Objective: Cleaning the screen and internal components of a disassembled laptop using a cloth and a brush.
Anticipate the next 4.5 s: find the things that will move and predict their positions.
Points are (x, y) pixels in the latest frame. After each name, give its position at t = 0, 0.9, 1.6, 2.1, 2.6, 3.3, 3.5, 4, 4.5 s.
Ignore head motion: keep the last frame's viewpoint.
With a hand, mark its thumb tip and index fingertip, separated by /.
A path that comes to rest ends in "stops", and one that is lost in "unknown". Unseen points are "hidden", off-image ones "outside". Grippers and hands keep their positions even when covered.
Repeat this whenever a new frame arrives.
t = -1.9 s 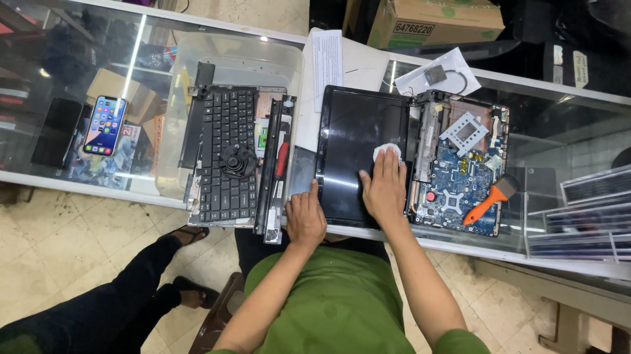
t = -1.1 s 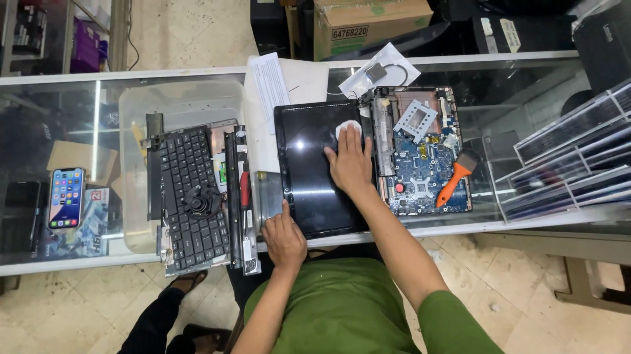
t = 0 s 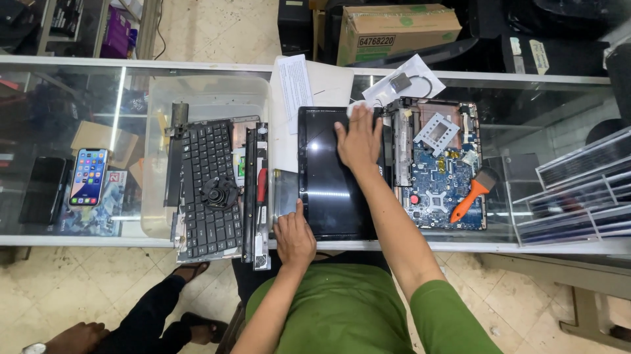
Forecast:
white cleaning cloth: (360, 110) (338, 166) (375, 168) (372, 196) (375, 174) (364, 185) (366, 177) (349, 214) (348, 220)
left hand: (303, 222)/(299, 201) (306, 223)/(301, 201) (316, 223)/(305, 203) (315, 220)/(303, 202) (313, 224)/(302, 204) (316, 226)/(304, 205) (317, 229)/(305, 206) (340, 202)/(336, 178) (340, 182)/(336, 160)
right hand: (336, 124)/(356, 108) (317, 192)/(331, 165) (351, 187)/(368, 166) (349, 216)/(367, 191) (353, 191)/(371, 168) (343, 206)/(361, 182) (344, 197)/(362, 174) (334, 242)/(342, 214) (342, 243)/(343, 218)

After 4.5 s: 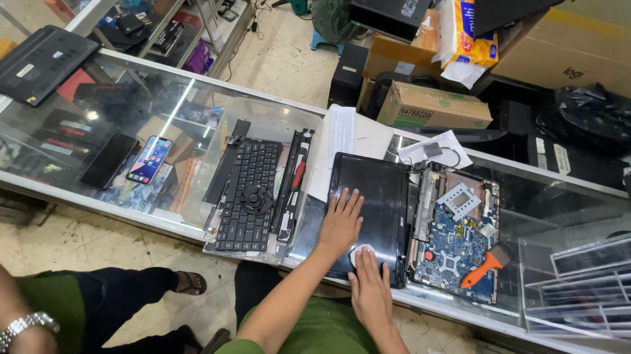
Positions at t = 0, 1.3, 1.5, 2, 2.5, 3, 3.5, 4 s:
white cleaning cloth: (362, 255) (454, 251) stops
orange-handled brush: (487, 265) (488, 265) (488, 267) (422, 245) (390, 273) (374, 279) (363, 272) (338, 269)
left hand: (362, 218)/(363, 197) (331, 226)/(325, 210) (330, 226)/(326, 211) (320, 227)/(325, 212) (327, 227)/(325, 213) stops
right hand: (352, 274)/(357, 250) (478, 269)/(501, 276) (475, 275)/(496, 277) (427, 265)/(432, 254) (401, 273)/(403, 268) (365, 280)/(367, 275) (356, 275)/(358, 272) (331, 272)/(334, 269)

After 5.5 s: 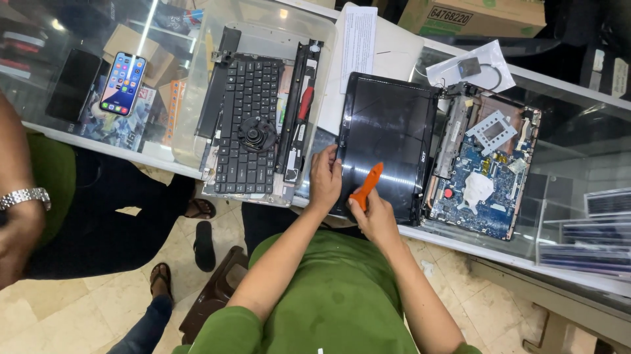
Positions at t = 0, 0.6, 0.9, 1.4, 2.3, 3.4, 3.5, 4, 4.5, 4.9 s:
orange-handled brush: (365, 190) (374, 127) (370, 155) (372, 129) (363, 164) (365, 192) (383, 191) (352, 190) (407, 194) (364, 195)
right hand: (353, 200)/(357, 194) (356, 137)/(365, 133) (352, 163)/(359, 159) (356, 138)/(366, 133) (345, 175)/(358, 166) (353, 204)/(358, 199) (368, 205)/(375, 199) (341, 201)/(345, 194) (388, 200)/(396, 200) (351, 204)/(355, 198)

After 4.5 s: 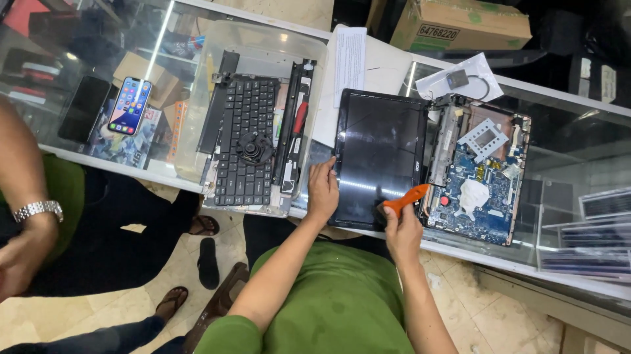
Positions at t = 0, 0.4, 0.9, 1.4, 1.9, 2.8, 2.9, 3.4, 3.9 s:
orange-handled brush: (402, 202) (360, 204) (368, 156) (379, 191) (397, 167) (388, 160) (385, 165) (432, 212) (427, 217)
right hand: (384, 208)/(392, 209) (347, 213)/(352, 207) (355, 165)/(359, 159) (383, 185)/(383, 177) (400, 176)/(398, 157) (391, 168)/(390, 149) (388, 172)/(387, 153) (414, 208)/(407, 207) (413, 210)/(418, 199)

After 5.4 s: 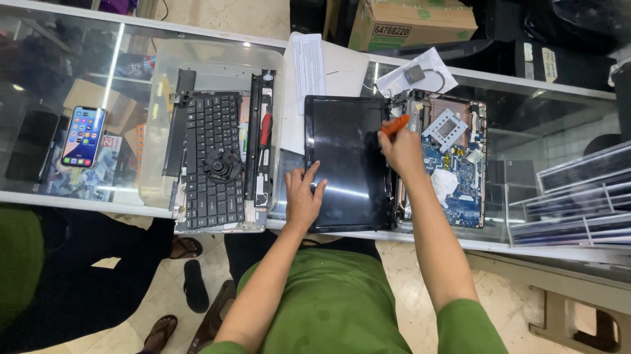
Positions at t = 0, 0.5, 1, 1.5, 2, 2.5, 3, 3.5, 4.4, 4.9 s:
orange-handled brush: (392, 127) (390, 185) (388, 128) (371, 216) (376, 157) (422, 219) (392, 180) (376, 234) (366, 229) (469, 229)
left hand: (325, 181)/(318, 164) (325, 181)/(318, 164) (325, 181)/(318, 163) (325, 181)/(318, 164) (325, 181)/(317, 164) (318, 182)/(317, 166) (315, 182)/(317, 167) (313, 181)/(316, 166) stops
right hand: (380, 135)/(382, 127) (373, 188)/(377, 180) (376, 134)/(379, 124) (362, 215)/(362, 206) (366, 157)/(369, 147) (420, 216)/(419, 201) (378, 179)/(379, 166) (372, 227)/(369, 216) (347, 227)/(348, 217) (469, 215)/(453, 219)

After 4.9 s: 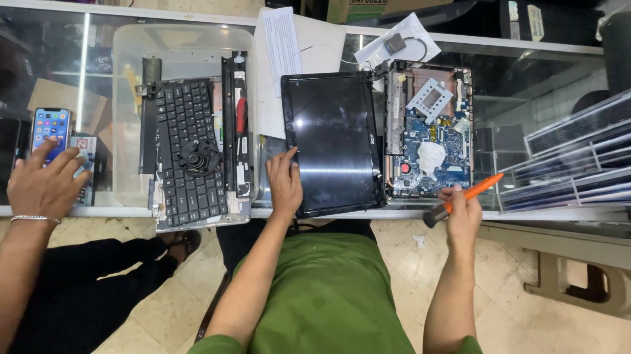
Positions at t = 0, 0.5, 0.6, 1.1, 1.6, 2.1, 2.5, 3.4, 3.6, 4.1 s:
orange-handled brush: (458, 200) (434, 181) (374, 178) (318, 181) stops
right hand: (457, 185)/(442, 191) (413, 190)/(430, 174) (365, 190)/(377, 171) (374, 204)/(374, 199) (367, 216)/(370, 209) (363, 211)/(365, 210) (366, 211)/(365, 210) (363, 216)/(364, 210) (364, 216)/(367, 202) (358, 206)/(353, 201)

